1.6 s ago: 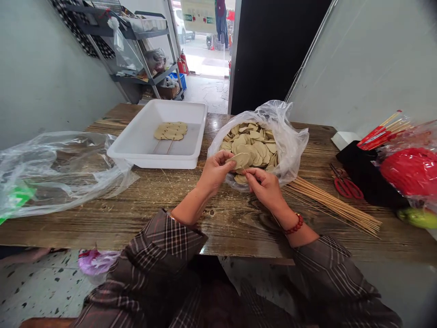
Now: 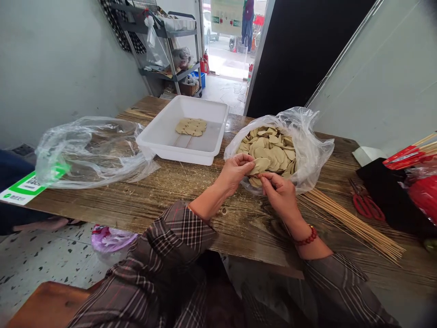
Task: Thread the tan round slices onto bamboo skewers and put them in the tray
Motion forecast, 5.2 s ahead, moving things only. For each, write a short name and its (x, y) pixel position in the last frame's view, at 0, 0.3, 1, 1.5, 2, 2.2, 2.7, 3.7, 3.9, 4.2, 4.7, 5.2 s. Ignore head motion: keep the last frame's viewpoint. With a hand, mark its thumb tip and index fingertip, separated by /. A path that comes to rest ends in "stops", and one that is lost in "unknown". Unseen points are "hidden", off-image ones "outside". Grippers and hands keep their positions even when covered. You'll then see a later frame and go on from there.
bamboo skewer: (271, 192) (271, 194) (276, 203) (269, 193) (268, 193) (269, 193) (278, 191) (285, 191) (284, 190) (282, 190) (285, 191) (282, 194)
tan round slice: (259, 166) (260, 164) (264, 165) (252, 153) (253, 157) (256, 160) (268, 163) (275, 159) (273, 160) (272, 161) (275, 159) (268, 162)
left hand: (258, 164)/(254, 163) (259, 165)/(255, 164) (262, 162)/(261, 162) (253, 154)/(251, 154) (257, 157)/(253, 159) (260, 160)/(256, 161) (263, 162)/(261, 159) (251, 169)/(251, 167) (251, 168)/(250, 168) (248, 172)/(250, 171) (252, 168)/(251, 166) (252, 158)/(247, 153)
right hand: (262, 178)/(257, 178) (261, 178)/(256, 179) (265, 174)/(261, 179) (260, 177)/(254, 176) (260, 179)/(254, 179) (260, 178)/(256, 181) (270, 172)/(268, 178) (279, 168)/(273, 171) (278, 168)/(273, 171) (275, 168)/(270, 173) (278, 167)/(272, 171) (273, 171)/(267, 174)

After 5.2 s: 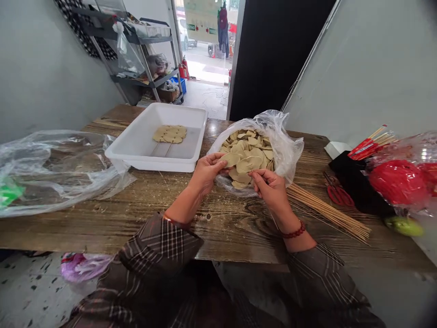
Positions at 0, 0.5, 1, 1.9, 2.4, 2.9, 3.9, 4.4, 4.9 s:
bamboo skewer: (263, 194) (256, 199) (258, 200) (259, 199) (259, 198) (259, 204) stops
tan round slice: (248, 165) (241, 179) (242, 178) (242, 177) (243, 176) (243, 179) (243, 177) (242, 178) (244, 175)
right hand: (253, 173)/(248, 177) (246, 186)/(243, 192) (247, 185)/(244, 192) (246, 185)/(244, 192) (248, 185)/(245, 191) (248, 187)/(244, 191) (247, 185)/(244, 190) (246, 185)/(243, 191) (249, 182)/(245, 187)

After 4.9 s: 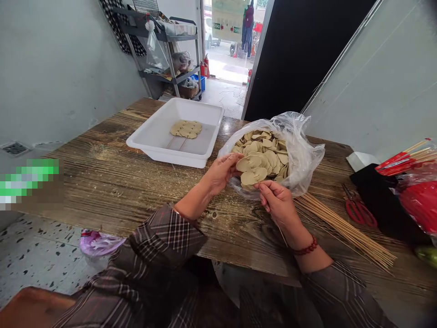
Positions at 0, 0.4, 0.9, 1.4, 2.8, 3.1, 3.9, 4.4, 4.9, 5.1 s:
bamboo skewer: (270, 206) (266, 206) (259, 197) (259, 196) (279, 190) (276, 190) (278, 188) (266, 196) stops
tan round slice: (254, 176) (250, 177) (243, 172) (246, 175) (272, 167) (268, 168) (269, 168) (255, 179) stops
tan round slice: (248, 164) (245, 164) (240, 160) (244, 164) (269, 156) (265, 157) (265, 157) (249, 167) (249, 174) (249, 171)
left hand: (243, 155)/(245, 159) (248, 163)/(249, 160) (244, 160)/(244, 159) (248, 163)/(248, 162) (241, 176)/(250, 175) (247, 176)/(250, 178) (240, 159)/(236, 158) (236, 156)/(232, 152) (236, 153)/(231, 149) (235, 153)/(231, 149)
right hand: (260, 185)/(254, 189) (255, 188)/(249, 190) (255, 190)/(249, 188) (255, 190)/(249, 189) (275, 177)/(269, 175) (272, 178)/(266, 176) (272, 180)/(267, 176) (262, 189)/(256, 188) (264, 194)/(258, 194) (264, 193)/(258, 193)

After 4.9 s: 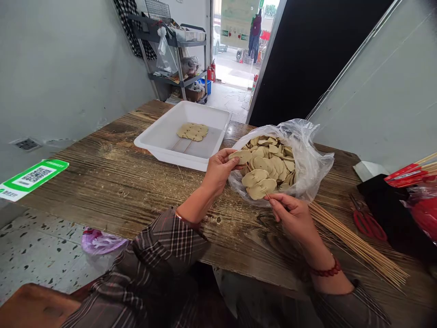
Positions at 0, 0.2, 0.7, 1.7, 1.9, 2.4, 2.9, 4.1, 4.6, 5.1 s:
tan round slice: (240, 157) (239, 156) (241, 156) (243, 158) (242, 158) (244, 160) (246, 161) (249, 164) stops
left hand: (243, 158)/(239, 154) (242, 157)/(238, 153) (244, 159)/(240, 155) (244, 160)/(239, 157) (242, 156)/(238, 156) (243, 158)/(238, 159) (245, 160)/(239, 161) (249, 166)/(244, 165) (246, 157)/(250, 160) (253, 167)/(253, 165)

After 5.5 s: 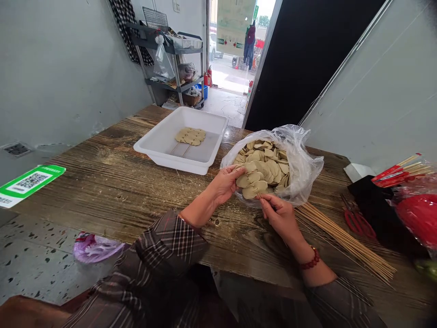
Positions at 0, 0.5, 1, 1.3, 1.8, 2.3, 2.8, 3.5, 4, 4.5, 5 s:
tan round slice: (255, 190) (255, 190) (253, 188) (256, 187) (263, 183) (261, 186) (261, 190) (257, 183) stops
tan round slice: (249, 179) (249, 180) (248, 177) (253, 176) (260, 172) (254, 176) (256, 181) (250, 174) stops
tan round slice: (245, 169) (245, 170) (245, 167) (249, 167) (255, 163) (249, 167) (251, 173) (244, 166) (247, 163) stops
left hand: (250, 168)/(251, 169) (252, 170)/(252, 169) (245, 165)/(248, 167) (244, 170)/(245, 171) (251, 168)/(258, 170) (260, 180)/(266, 179) (256, 186)/(264, 181) (262, 184)/(262, 178) (259, 181)/(257, 176) (261, 181)/(256, 172) (261, 181)/(256, 173)
right hand: (261, 200)/(254, 201) (260, 199)/(255, 202) (258, 196)/(252, 200) (262, 196)/(255, 198) (268, 193)/(260, 193) (265, 198)/(259, 198) (262, 202)/(259, 200) (262, 199)/(257, 199) (263, 194)/(256, 197) stops

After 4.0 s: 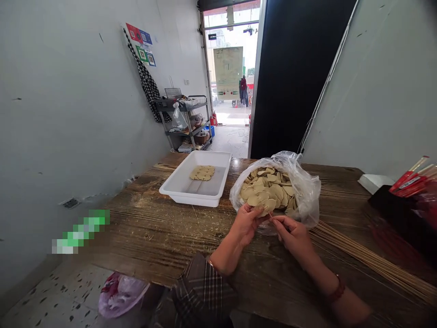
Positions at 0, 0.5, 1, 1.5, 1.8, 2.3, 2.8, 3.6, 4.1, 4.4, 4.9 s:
left hand: (265, 207)/(265, 202) (267, 207)/(262, 199) (267, 206)/(263, 199) (263, 203)/(261, 198) (262, 204)/(261, 199) (260, 202)/(263, 199) (261, 204)/(264, 199) (263, 203)/(261, 197) (266, 204)/(265, 201) (268, 206)/(268, 203) (244, 189)/(251, 189)

